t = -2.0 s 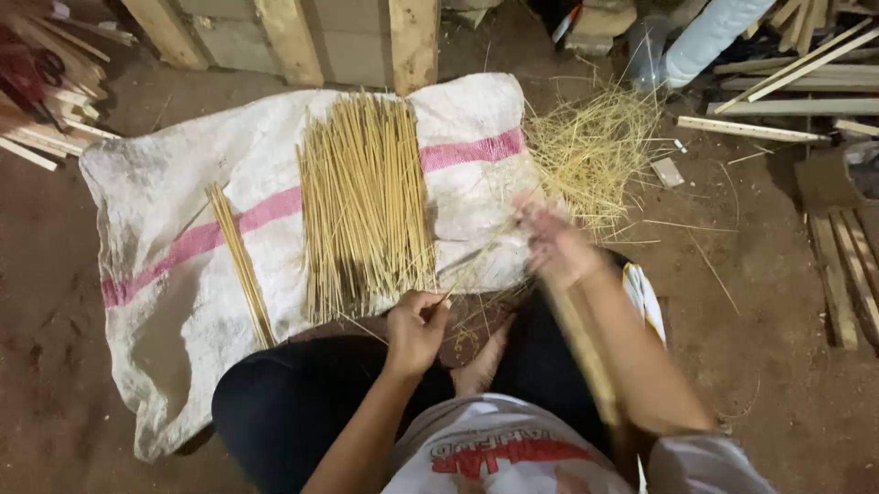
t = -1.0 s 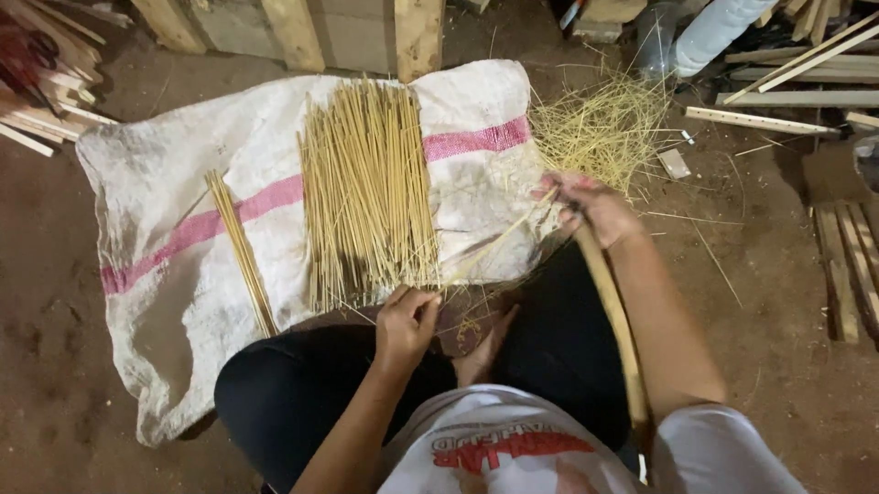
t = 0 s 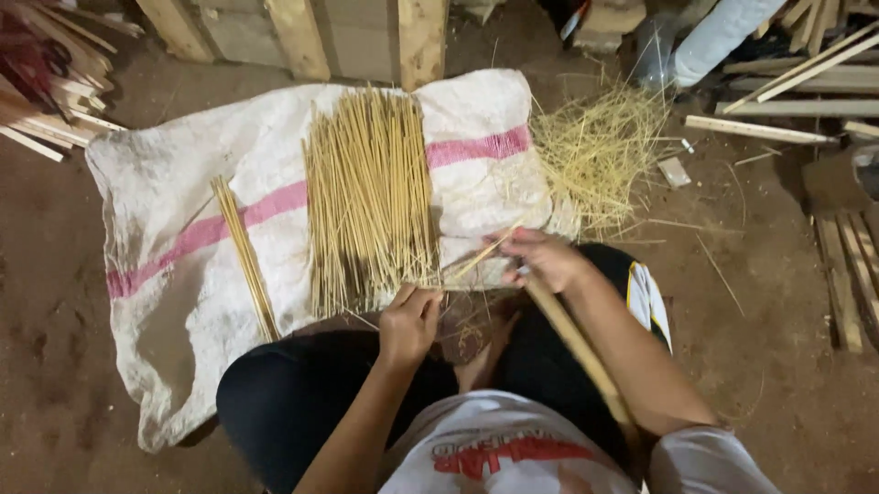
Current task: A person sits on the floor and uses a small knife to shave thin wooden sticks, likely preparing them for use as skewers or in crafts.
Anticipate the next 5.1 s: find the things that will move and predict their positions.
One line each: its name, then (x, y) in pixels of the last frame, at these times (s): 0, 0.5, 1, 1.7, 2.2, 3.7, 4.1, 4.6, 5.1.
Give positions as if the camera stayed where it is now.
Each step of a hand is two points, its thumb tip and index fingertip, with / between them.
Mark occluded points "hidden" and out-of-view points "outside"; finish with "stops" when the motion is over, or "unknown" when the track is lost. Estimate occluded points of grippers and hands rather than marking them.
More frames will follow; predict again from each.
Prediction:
knife with long wooden handle: (574, 343) (545, 358) (540, 367) (547, 350) (566, 342) (583, 342) (595, 331) (543, 370) (550, 365)
thin wooden stick: (475, 259) (466, 266) (459, 273) (451, 281) (457, 287) (495, 251) (496, 254) (487, 260) (494, 259)
left hand: (437, 293)/(438, 298) (443, 284)/(443, 287) (443, 283)/(442, 284) (462, 278)/(458, 279) (467, 284)/(471, 280) (459, 304)/(445, 266) (463, 303)/(462, 298) (464, 294)/(464, 292) (462, 306)/(464, 305)
right hand: (503, 246)/(498, 241) (469, 266)/(477, 252) (468, 279)/(461, 270) (479, 264)/(477, 258) (505, 245)/(514, 242) (532, 235)/(525, 220) (535, 214)/(526, 206) (476, 285)/(480, 280) (482, 280)/(481, 272)

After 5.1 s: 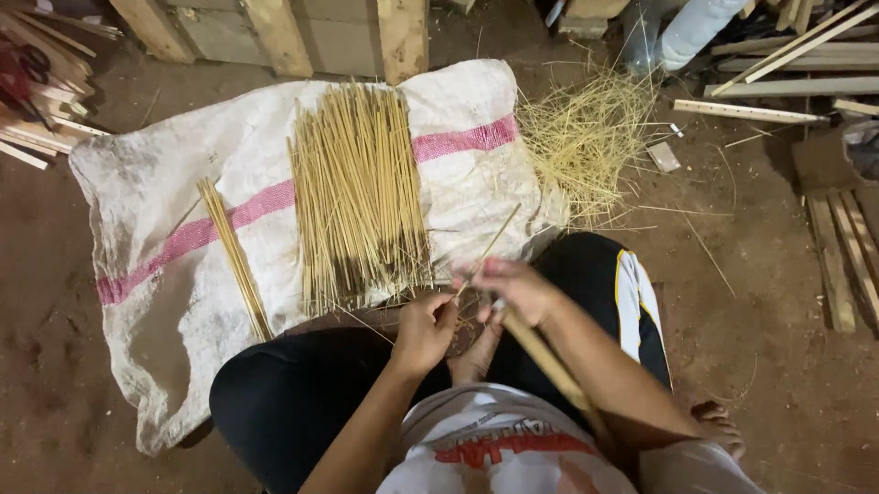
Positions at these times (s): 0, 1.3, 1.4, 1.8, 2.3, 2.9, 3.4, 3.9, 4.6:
knife with long wooden handle: (544, 360) (540, 367) (556, 344) (548, 359) (560, 349) (573, 332) (548, 364) (536, 362) (557, 343)
thin wooden stick: (485, 255) (479, 260) (479, 260) (474, 272) (468, 283) (472, 279) (453, 292) (440, 301) (414, 331)
left hand: (454, 304)/(456, 303) (451, 309)/(456, 304) (452, 309)/(457, 303) (453, 314)/(457, 306) (451, 312)/(461, 305) (444, 319)/(451, 316) (451, 305)/(451, 305) (452, 295)/(451, 295) (457, 290)/(454, 287)
right hand: (473, 277)/(473, 269) (473, 285)/(459, 274) (491, 251)/(481, 248) (476, 280)/(467, 270) (484, 257)/(485, 257) (512, 236)/(509, 233) (475, 267)/(459, 260) (471, 283)/(463, 272) (495, 249)/(499, 246)

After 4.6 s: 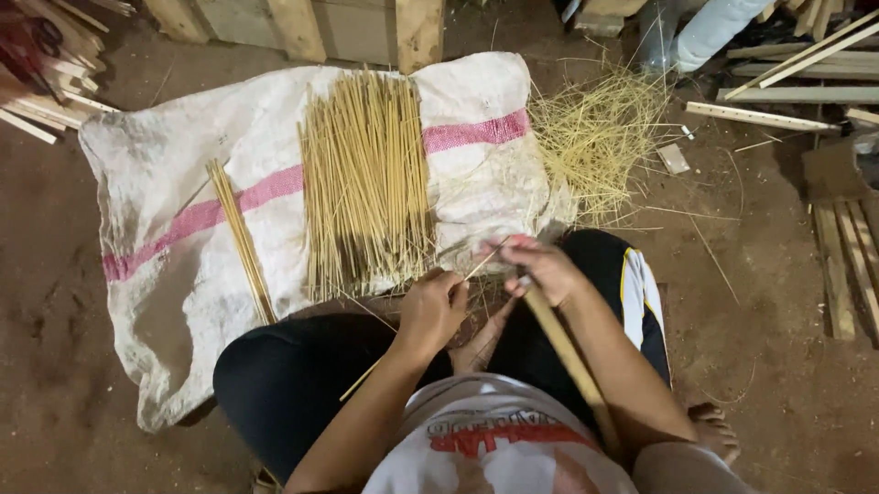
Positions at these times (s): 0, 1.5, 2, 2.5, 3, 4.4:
knife with long wooden handle: (560, 342) (551, 357) (624, 317) (601, 328) (584, 333) (540, 342)
thin wooden stick: (419, 324) (475, 267) (476, 271) (485, 270) (483, 265) (429, 277)
left hand: (463, 284)/(460, 282) (453, 297)/(455, 301) (437, 309)/(436, 308) (440, 313)/(441, 309) (439, 310)/(438, 308) (423, 294)/(419, 296)
right hand: (503, 246)/(507, 244) (489, 259)/(491, 262) (588, 183)/(575, 179) (541, 220)/(545, 219) (519, 234)/(523, 231) (477, 251)/(474, 244)

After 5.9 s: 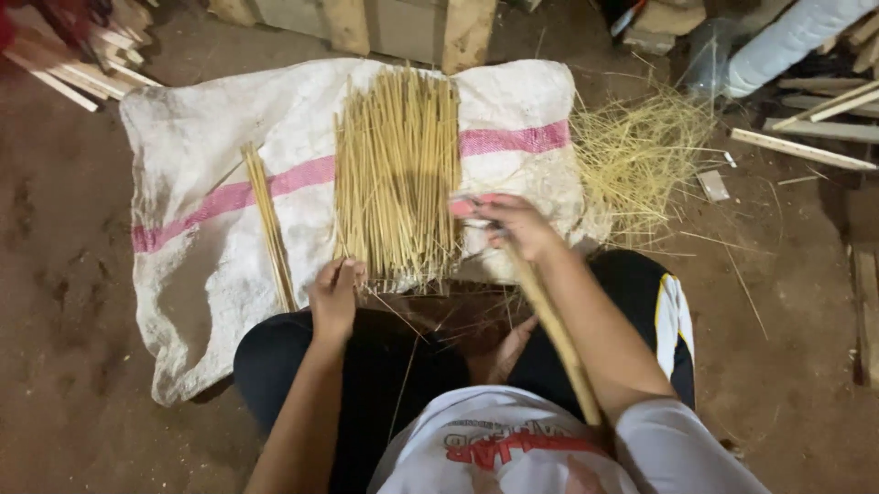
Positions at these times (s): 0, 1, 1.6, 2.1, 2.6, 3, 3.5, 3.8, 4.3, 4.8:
knife with long wooden handle: (544, 313) (435, 297) (465, 266) (473, 277) (477, 273) (479, 293) (603, 322) (585, 350) (604, 363) (646, 323)
thin wooden stick: (343, 263) (264, 226) hidden hidden hidden hidden hidden hidden hidden hidden
thin wooden stick: hidden hidden hidden hidden hidden hidden (407, 195) (468, 236) (515, 265) (517, 266)
left hand: (349, 263)/(356, 263) (307, 248)/(285, 252) (480, 235)/(474, 230) (459, 183)/(473, 191) (443, 198)/(493, 205) (437, 201)/(424, 191) (420, 199)/(414, 193) (456, 251)/(465, 241) (470, 300)/(471, 292) (467, 310)/(467, 305)
right hand: (482, 206)/(479, 201) (371, 218)/(364, 215) (501, 182)/(503, 184) (483, 260)/(471, 232) (486, 248)/(498, 266) (482, 231)/(481, 231) (554, 217)/(543, 227) (548, 276)/(547, 262) (554, 240)/(547, 244) (620, 191)/(607, 179)

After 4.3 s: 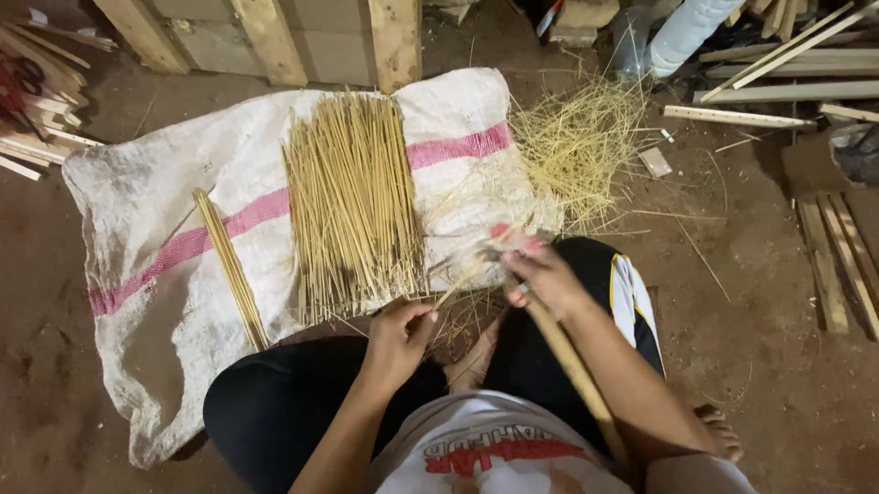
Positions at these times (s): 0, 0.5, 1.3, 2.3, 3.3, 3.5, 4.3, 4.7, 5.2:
knife with long wooden handle: (566, 355) (603, 309) (580, 326) (570, 338) (596, 307) (525, 372) (590, 317) (533, 368) (575, 340)
left hand: (432, 315)/(433, 306) (431, 325)/(432, 319) (432, 323)/(431, 316) (434, 318)/(436, 322) (436, 328)/(441, 321) (438, 322)/(443, 318) (433, 337)/(442, 341) (442, 310)/(445, 305) (442, 321)/(441, 314)
right hand: (501, 243)/(495, 248) (558, 187)/(544, 178) (510, 217)/(506, 208) (512, 226)/(501, 213) (546, 194)/(544, 199) (454, 308)/(447, 300) (527, 209)/(517, 201) (461, 292)/(463, 284) (521, 233)/(517, 229)

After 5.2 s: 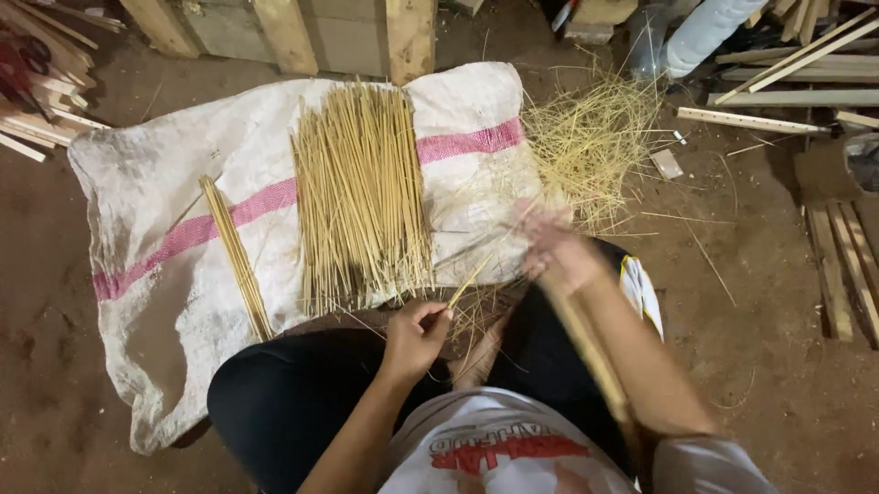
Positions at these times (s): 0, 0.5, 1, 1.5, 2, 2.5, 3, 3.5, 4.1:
knife with long wooden handle: (584, 340) (614, 316) (602, 320) (605, 317) (579, 332) (556, 353) (543, 362) (536, 363) (537, 366)
thin wooden stick: (485, 263) (485, 261) (489, 261) (487, 259) (479, 261) (479, 265) (479, 263) (470, 270) (455, 288)
left hand: (450, 317)/(449, 309) (444, 324)/(439, 319) (445, 319)/(439, 315) (440, 317)/(435, 316) (442, 309)/(437, 309) (444, 311)/(439, 311) (442, 304)/(441, 305) (439, 294)/(436, 301) (453, 298)/(453, 291)
right hand: (532, 231)/(529, 226) (572, 186)/(566, 192) (559, 202)/(554, 196) (543, 205)/(536, 200) (507, 236)/(501, 231) (484, 267)/(474, 255) (473, 283)/(465, 269) (467, 283)/(457, 270) (469, 287)/(469, 275)

